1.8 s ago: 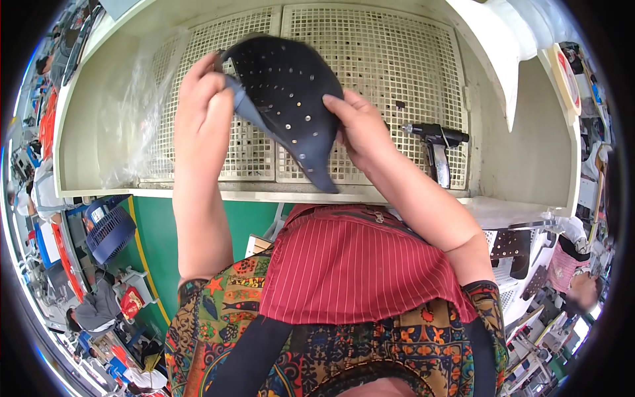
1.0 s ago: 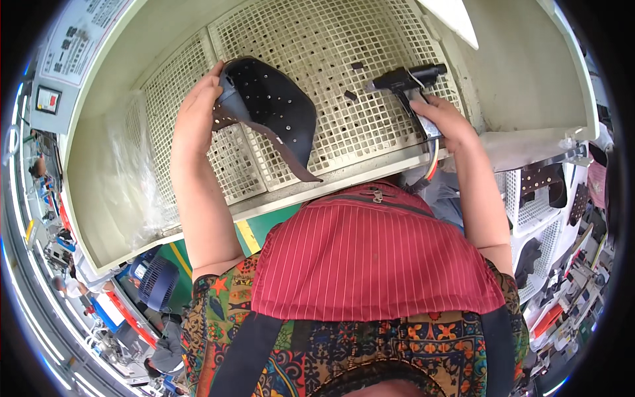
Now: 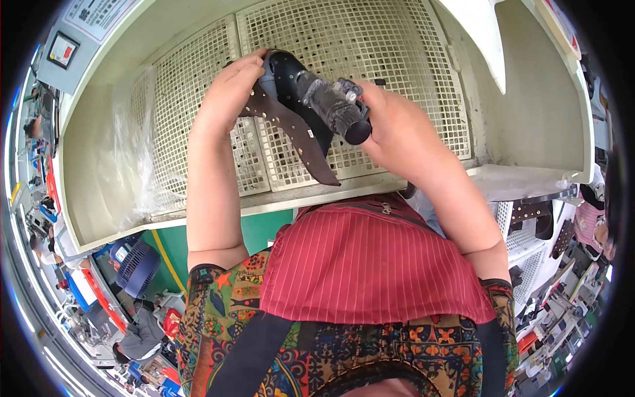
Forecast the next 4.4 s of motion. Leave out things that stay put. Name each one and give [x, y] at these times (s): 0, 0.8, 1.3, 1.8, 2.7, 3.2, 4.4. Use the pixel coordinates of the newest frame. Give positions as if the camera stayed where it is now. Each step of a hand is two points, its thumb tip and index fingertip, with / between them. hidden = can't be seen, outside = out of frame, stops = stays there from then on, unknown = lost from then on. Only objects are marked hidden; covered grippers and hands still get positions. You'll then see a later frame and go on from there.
brown studded boot upper: [286, 114] [293, 113] [290, 116] [287, 113] [417, 273] [479, 250] [526, 278]
black spray gun: [334, 105] [390, 110] [393, 148] [394, 159] [458, 147] hidden [438, 115]
brown studded boot upper: hidden hidden hidden hidden [545, 239] [545, 239] [530, 207]
left hand: [259, 65]/[270, 58] [273, 92]/[279, 98] [265, 111]/[272, 117] [263, 108]/[270, 108] [444, 251]/[429, 191] [543, 313]/[542, 300] [404, 227]/[405, 225]
right hand: [354, 125]/[355, 92] [385, 139]/[394, 106] [400, 171]/[403, 140] [406, 187]/[411, 155] [477, 272]/[492, 253] [523, 303]/[532, 294] [545, 202]/[539, 194]

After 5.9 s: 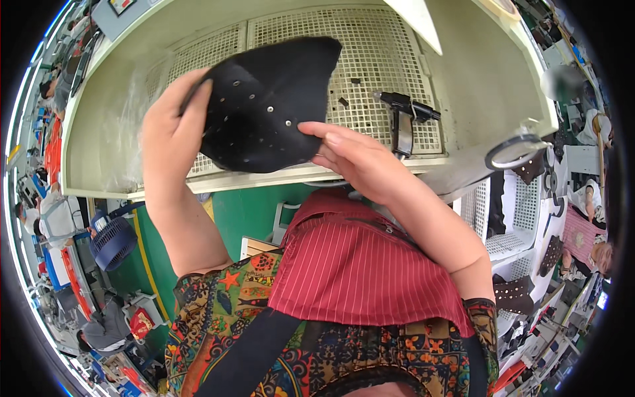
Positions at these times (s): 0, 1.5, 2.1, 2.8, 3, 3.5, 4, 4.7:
black spray gun: [407, 109] [366, 86] [352, 61] [358, 59] [371, 83] [416, 103] [415, 106] [414, 110]
brown studded boot upper: [266, 104] [278, 110] [280, 108] [282, 106] [281, 107] [273, 92] [461, 221] [530, 218]
left hand: [211, 81]/[215, 68] [261, 77]/[270, 65] unknown
right hand: [332, 139]/[308, 129] [365, 115]/[374, 98] [344, 95]/[354, 76] [358, 90]/[370, 75] [370, 109]/[380, 89] [402, 121]/[408, 118] [464, 269]/[468, 232] [534, 239]/[535, 235]

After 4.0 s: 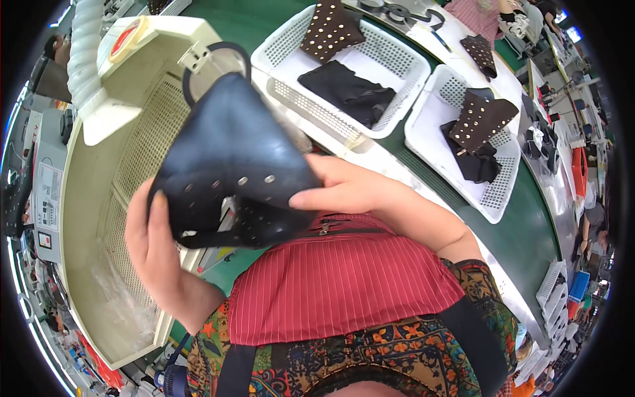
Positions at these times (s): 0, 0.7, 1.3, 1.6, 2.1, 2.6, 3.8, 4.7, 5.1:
brown studded boot upper: [236, 174] [388, 60] stops
brown studded boot upper: [330, 30] [330, 30] [330, 30] [332, 34] [301, 9] outside [296, 160] [192, 222] [152, 241]
left hand: [155, 199]/[157, 179] [236, 171]/[228, 134] [159, 216]/[154, 206] [152, 212]/[148, 202] [148, 204]/[147, 195] [183, 192]/[182, 173] [329, 190]/[254, 164] [139, 250]/[142, 233] [111, 235]/[112, 229]
right hand: [294, 195]/[268, 166] [427, 65]/[427, 60] [353, 15]/[361, 5] [340, 9]/[362, 7] [307, 2]/outside [299, 7]/outside [326, 169]/[310, 140] [157, 183]/[154, 189] [194, 159]/[193, 154]

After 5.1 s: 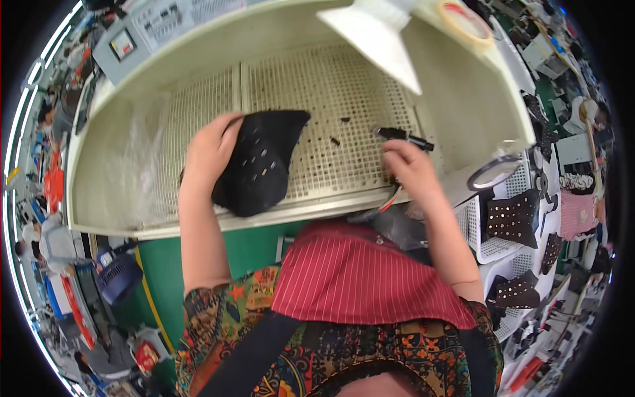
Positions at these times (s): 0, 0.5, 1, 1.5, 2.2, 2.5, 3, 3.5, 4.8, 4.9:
black spray gun: [403, 139] [407, 144] [357, 122] [337, 128] [347, 146] [359, 125] [382, 118] [396, 146] stops
brown studded boot upper: [256, 162] [276, 151] [273, 155] [270, 153] [272, 150] [273, 150] [270, 147] [383, 215] [515, 150] [515, 150]
white plastic basket: [501, 213] [501, 213] [501, 213] [501, 213] [501, 213] [501, 213] [501, 213] [501, 213] [498, 191] [494, 185]
left hand: [236, 122]/[237, 115] [270, 118]/[266, 111] [256, 128]/[258, 117] [256, 113]/[266, 116] [256, 108]/[266, 120] [258, 107]/[265, 118] [249, 110]/[255, 118] [309, 171]/[309, 156] [457, 237]/[461, 233] [443, 229]/[451, 227]
right hand: [387, 157]/[383, 149] [399, 162]/[405, 165] [352, 153]/[355, 136] [339, 156]/[341, 133] [354, 169]/[356, 150] [359, 150]/[366, 132] [377, 145]/[379, 136] [425, 221]/[416, 204] [478, 257]/[476, 254] [471, 248]/[476, 248]

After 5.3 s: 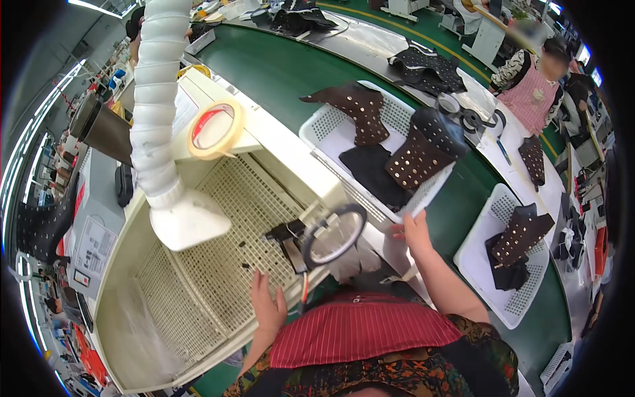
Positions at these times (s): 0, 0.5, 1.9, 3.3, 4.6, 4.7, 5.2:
white plastic basket: [382, 151] [275, 64] stops
white plastic basket: [504, 255] [504, 255] [499, 254] [490, 225] stops
white plastic basket: hidden hidden hidden hidden [554, 358] [554, 346] [542, 312]
left hand: [278, 291]/[265, 275] [282, 295]/[268, 279] [371, 286]/[362, 266] [478, 368]/[498, 362] [477, 370]/[495, 365] [480, 371]/[497, 366] [483, 349]/[491, 347]
right hand: [405, 213]/[410, 208] [287, 126]/[296, 113] [506, 301]/[512, 296] [532, 379]/[534, 383] [540, 355]/[542, 354] [534, 348]/[538, 347] [506, 319]/[513, 314]

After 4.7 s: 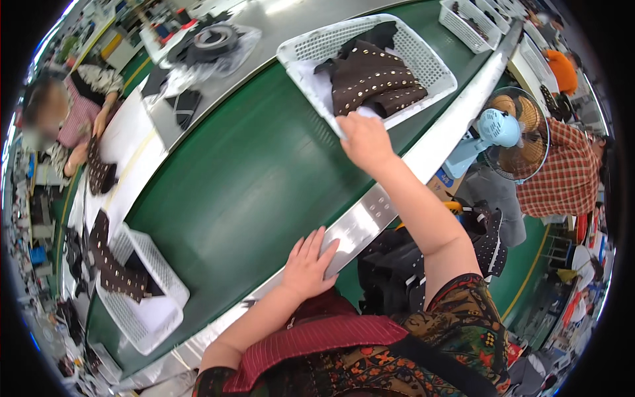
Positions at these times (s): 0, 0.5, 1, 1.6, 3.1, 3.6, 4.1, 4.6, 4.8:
black spray gun: hidden hidden outside outside outside outside [177, 395] outside outside
white plastic basket: [365, 74] [234, 182] [224, 198] [224, 198] hidden hidden hidden hidden hidden
brown studded boot upper: [375, 79] [375, 79] [375, 79] [264, 147] outside outside stops
left hand: [334, 276]/[339, 244] [242, 342]/[241, 333] [201, 372]/[197, 365] [207, 373]/[202, 367] outside outside outside outside outside
right hand: [346, 136]/[346, 128] [238, 258]/[230, 247] [210, 259]/[207, 231] [188, 220]/[217, 208] outside outside [183, 394]/[177, 384] outside outside

